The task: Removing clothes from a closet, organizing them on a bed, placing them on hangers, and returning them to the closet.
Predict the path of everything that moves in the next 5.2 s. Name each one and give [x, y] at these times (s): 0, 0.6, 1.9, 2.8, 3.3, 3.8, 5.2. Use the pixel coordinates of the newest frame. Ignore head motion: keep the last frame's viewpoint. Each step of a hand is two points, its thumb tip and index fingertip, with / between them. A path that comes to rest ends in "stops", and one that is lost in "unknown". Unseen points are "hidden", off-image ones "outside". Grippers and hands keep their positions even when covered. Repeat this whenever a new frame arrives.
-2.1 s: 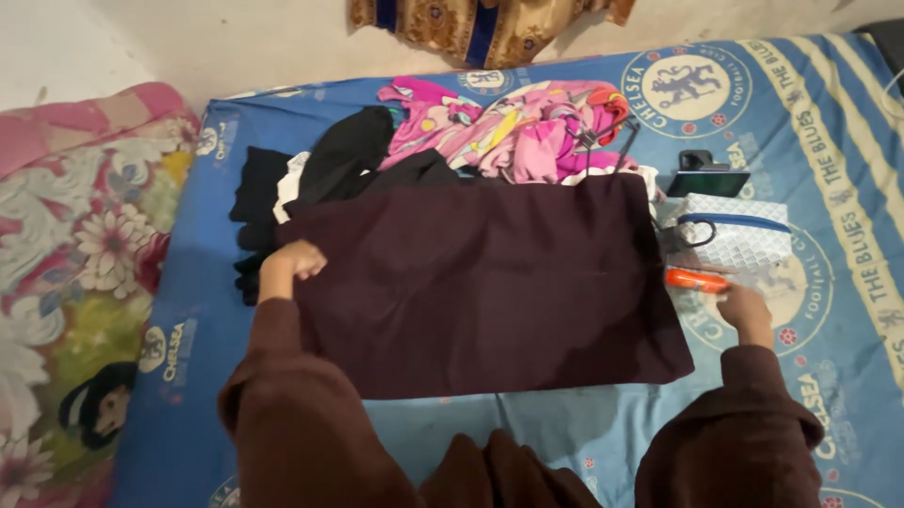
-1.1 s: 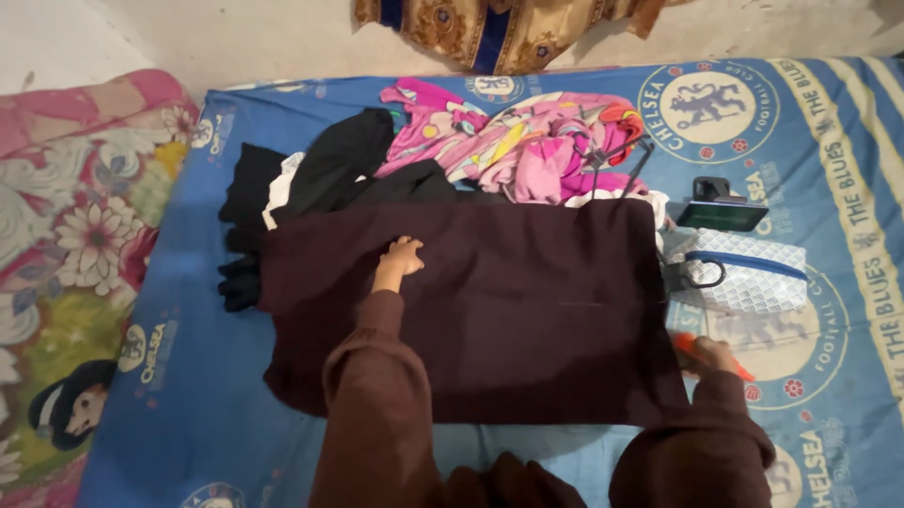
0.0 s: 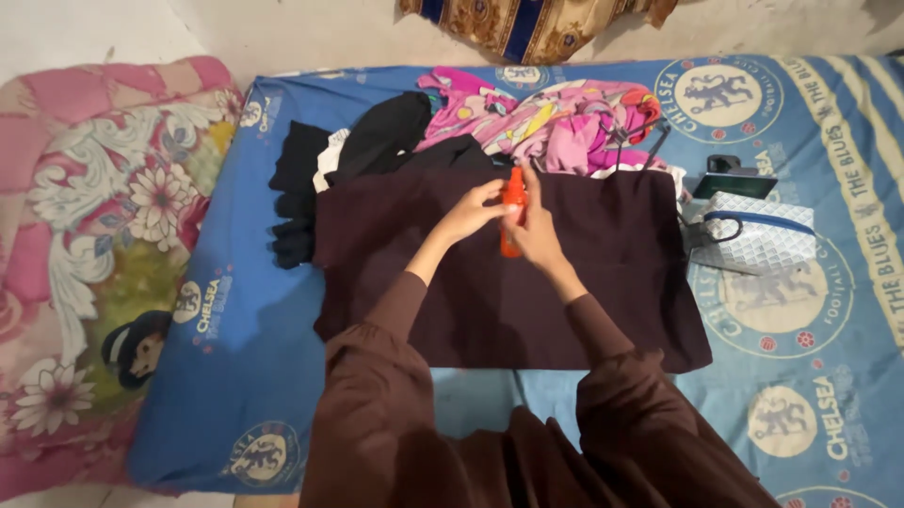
orange spray bottle: [513, 212] [440, 265] [595, 218] [682, 287] [689, 241] [706, 235] [706, 235]
left hand: [511, 204]/[517, 186] [355, 214]/[367, 208] [425, 172]/[427, 174] [416, 182]/[412, 182] [421, 189]/[411, 178] [416, 180]/[411, 159] [348, 182]/[351, 174]
right hand: [506, 216]/[527, 163] [443, 276]/[433, 234] [588, 225]/[602, 187] [675, 277]/[717, 252] [681, 256]/[703, 249] [688, 222]/[708, 223] [684, 171]/[689, 170]

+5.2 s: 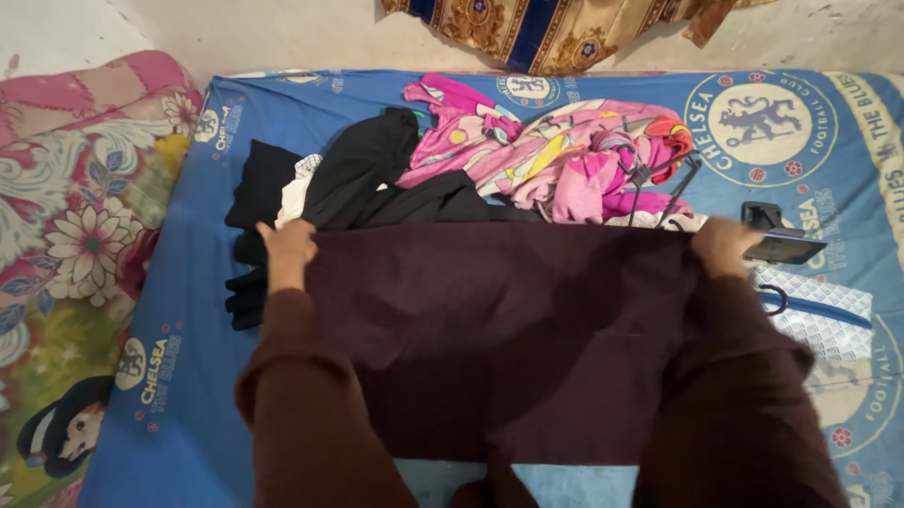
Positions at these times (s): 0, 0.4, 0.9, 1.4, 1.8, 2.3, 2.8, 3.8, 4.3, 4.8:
maroon cloth: [501, 339] [509, 248] [491, 259] [488, 258] [487, 258] [488, 256] [489, 255] [479, 243] [478, 241] [470, 233]
black plastic hanger: [711, 272] [711, 272] [711, 272] [711, 272] [711, 272] [711, 272] [711, 272] [711, 272] [706, 272] [692, 268]
left hand: [307, 245]/[311, 233] [268, 158]/[269, 152] [283, 215]/[288, 209] [280, 270]/[280, 259] [294, 283]/[299, 297] [309, 299]/[321, 301] [294, 296]/[310, 298] [290, 211]/[278, 227] [259, 240]/[261, 276] [301, 225]/[310, 234]
right hand: [705, 235]/[711, 232] [766, 139]/[769, 134] [734, 209]/[720, 204] [708, 258]/[715, 248] [696, 279]/[680, 267] [670, 285]/[663, 279] [660, 291]/[673, 279] [655, 210]/[692, 206] [691, 259]/[717, 251] [660, 273]/[685, 265]

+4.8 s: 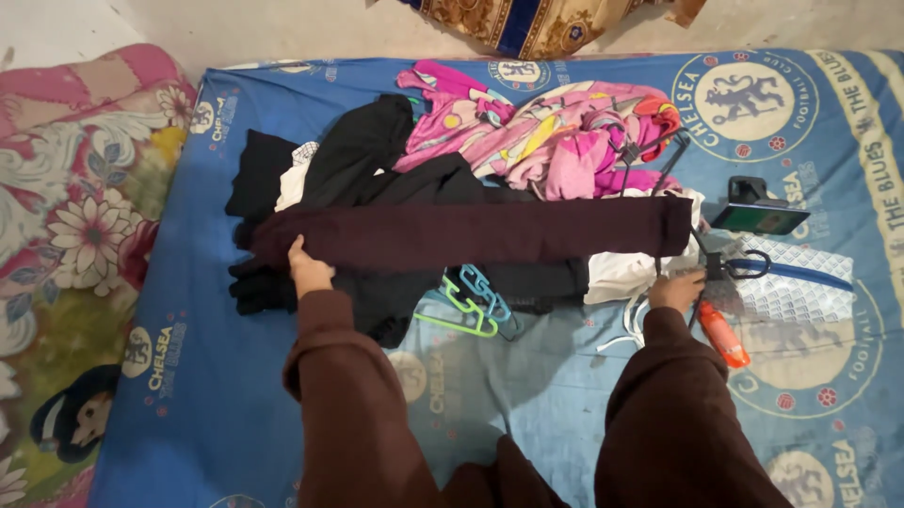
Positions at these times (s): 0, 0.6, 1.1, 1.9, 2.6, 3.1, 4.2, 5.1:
maroon cloth: [473, 234] [477, 223] [457, 214] [521, 227] [530, 217] [531, 244] [515, 227] [513, 226]
black plastic hanger: [702, 265] [721, 253] [771, 218] [551, 148] [470, 186] [527, 196] [535, 174] [524, 164]
left hand: [298, 232]/[308, 241] [282, 204]/[298, 192] [279, 148]/[303, 129] [518, 209]/[514, 200] [518, 205]/[518, 177] [486, 246]/[517, 206] [484, 197]/[489, 160] [478, 186]/[486, 153]
right hand: [672, 273]/[698, 264] [717, 255]/[728, 257] [763, 201]/[770, 195] [546, 134]/[548, 136] [460, 175]/[472, 141] [522, 148]/[530, 151] [514, 198]/[500, 192] [530, 212]/[509, 199]

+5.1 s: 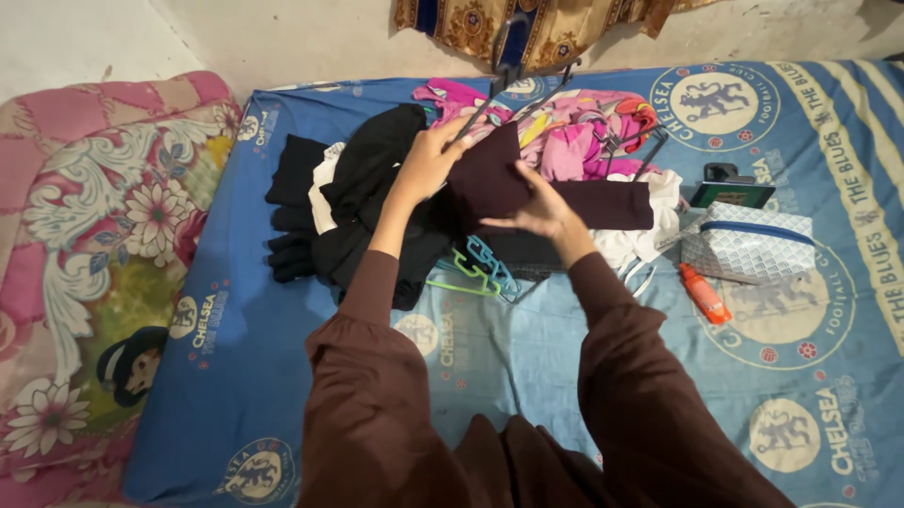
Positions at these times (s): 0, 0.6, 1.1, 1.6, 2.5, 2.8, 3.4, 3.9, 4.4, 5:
maroon cloth: [501, 186] [502, 181] [507, 156] [487, 134] [522, 169] [483, 166] [505, 194] [506, 177] [503, 210] [525, 191]
black plastic hanger: [497, 99] [478, 91] [460, 96] [482, 200] [420, 42] [549, 31] [581, 40] [619, 32] [612, 64] [638, 75]
left hand: [469, 142]/[475, 117] [455, 133]/[458, 120] [453, 131]/[458, 121] [471, 160]/[461, 140] [406, 87]/[413, 70] [502, 44]/[509, 23] [495, 45]/[488, 27] [510, 41]/[501, 33] [530, 70]/[508, 57] [519, 164]/[507, 131]
right hand: [513, 169]/[499, 168] [522, 147]/[508, 148] [525, 92]/[504, 88] [512, 56]/[474, 50] [640, 180]/[638, 178] [560, 152]/[572, 127] [501, 125]/[506, 97] [664, 71]/[647, 109] [651, 75]/[696, 19] [637, 21]/[639, 25]

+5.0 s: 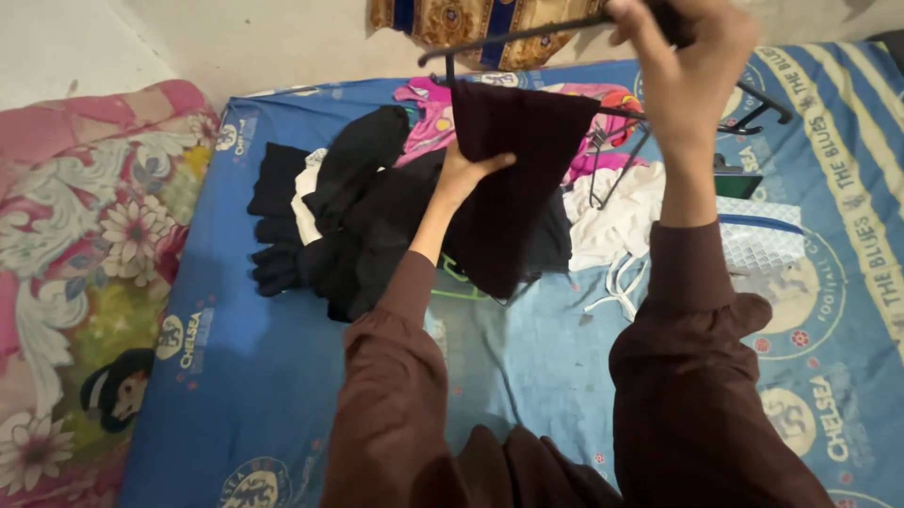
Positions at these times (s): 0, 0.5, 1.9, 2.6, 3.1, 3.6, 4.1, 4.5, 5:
maroon cloth: [516, 183] [548, 117] [394, 153] [407, 146] [404, 176] [397, 157] [339, 74] [334, 140] [379, 141]
black plastic hanger: [629, 56] [682, 51] [444, 142] [442, 148] [426, 159] [427, 150] [364, 117] [312, 116] [360, 126]
long black garment: [395, 240] [395, 240] [395, 240] [442, 83] [453, 118] [450, 112] [437, 128] outside [634, 10]
left hand: [508, 155]/[495, 122] [460, 229]/[460, 211] [392, 196]/[382, 196] [418, 176]/[404, 155] [391, 184]/[379, 174] [396, 183]/[389, 171] [326, 116]/[312, 124] [278, 135]/[263, 145] [346, 144]/[310, 119]
right hand: outside/[628, 3] outside [485, 182]/[489, 180] [480, 184]/[487, 181] [485, 212]/[499, 200] [483, 216]/[494, 207] [485, 201]/[487, 202] [492, 107]/[480, 103] [692, 22]/outside

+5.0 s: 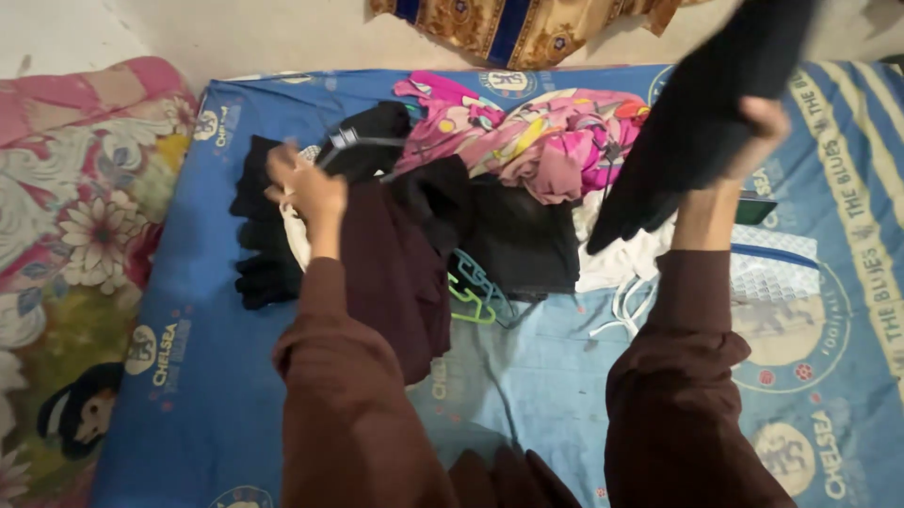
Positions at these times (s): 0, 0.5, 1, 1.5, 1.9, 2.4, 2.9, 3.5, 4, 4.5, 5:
maroon cloth: [393, 275] [375, 261] stops
long black garment: [706, 120] [567, 160] [520, 248] [516, 241] [502, 233] [450, 267] [448, 270] [447, 260] [495, 219] [519, 165] [513, 170]
left hand: [338, 174]/[298, 148] [450, 229]/[449, 248] [483, 201]/[466, 177] [460, 185]/[449, 164] [300, 125]/[293, 119] [187, 221]/[152, 239] [465, 292]/[466, 270] [443, 234]/[434, 221] [346, 234]/[346, 225] [269, 127]/[275, 133] [137, 140]/[94, 139]
right hand: [747, 101]/[731, 56] [729, 110]/[700, 69] [589, 230]/[613, 211] [479, 296]/[494, 298] [650, 270]/[667, 258] [639, 217]/[639, 202] [493, 284]/[482, 270] [531, 239]/[527, 231] [722, 100]/[712, 94] [796, 57]/[778, 56] outside

